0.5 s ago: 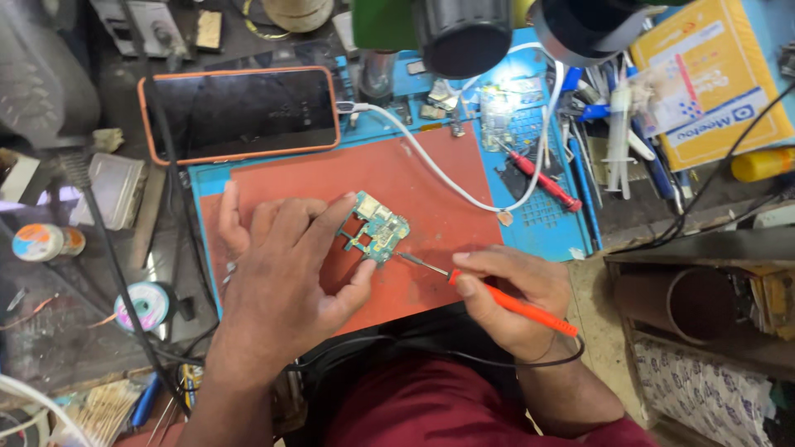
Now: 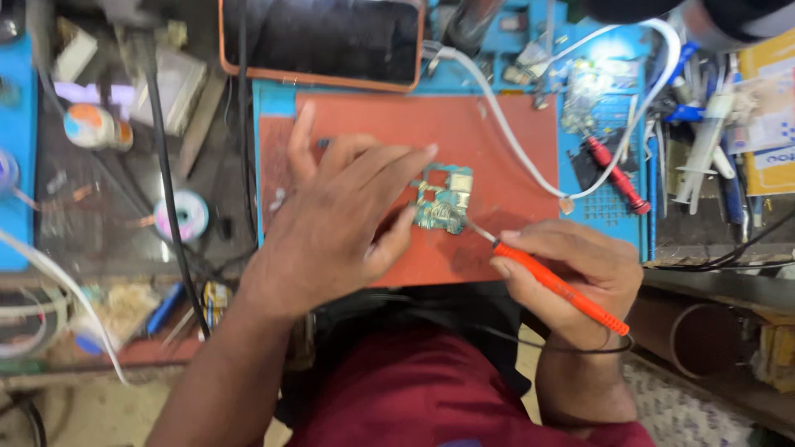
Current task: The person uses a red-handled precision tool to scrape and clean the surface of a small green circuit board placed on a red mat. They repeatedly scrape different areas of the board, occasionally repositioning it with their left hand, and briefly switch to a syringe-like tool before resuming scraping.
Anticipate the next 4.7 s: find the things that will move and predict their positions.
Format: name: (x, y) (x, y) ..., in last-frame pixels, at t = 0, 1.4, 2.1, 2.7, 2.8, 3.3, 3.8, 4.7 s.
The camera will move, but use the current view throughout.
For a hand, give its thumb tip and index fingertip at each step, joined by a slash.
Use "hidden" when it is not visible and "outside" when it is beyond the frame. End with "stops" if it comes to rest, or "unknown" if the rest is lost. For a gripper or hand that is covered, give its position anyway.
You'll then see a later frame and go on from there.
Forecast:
small green circuit board: (443, 199) (449, 207) (450, 207) (450, 208) (450, 207) (451, 208) (448, 205) (433, 185)
red-handled soldering iron: (550, 279) (555, 277) (554, 277) (555, 277) (554, 278) (556, 280) (566, 281) (535, 294)
left hand: (407, 217)/(427, 147) (411, 228)/(448, 134) (412, 228)/(445, 135) (410, 229)/(446, 136) (409, 229)/(444, 137) (410, 228)/(446, 135) (412, 231)/(445, 135) (425, 233)/(421, 138)
right hand: (502, 268)/(516, 236) (487, 243)/(497, 232) (488, 246)/(497, 234) (489, 244)/(499, 232) (489, 243)/(500, 233) (489, 246)/(499, 233) (501, 247)/(511, 234) (488, 256)/(499, 245)

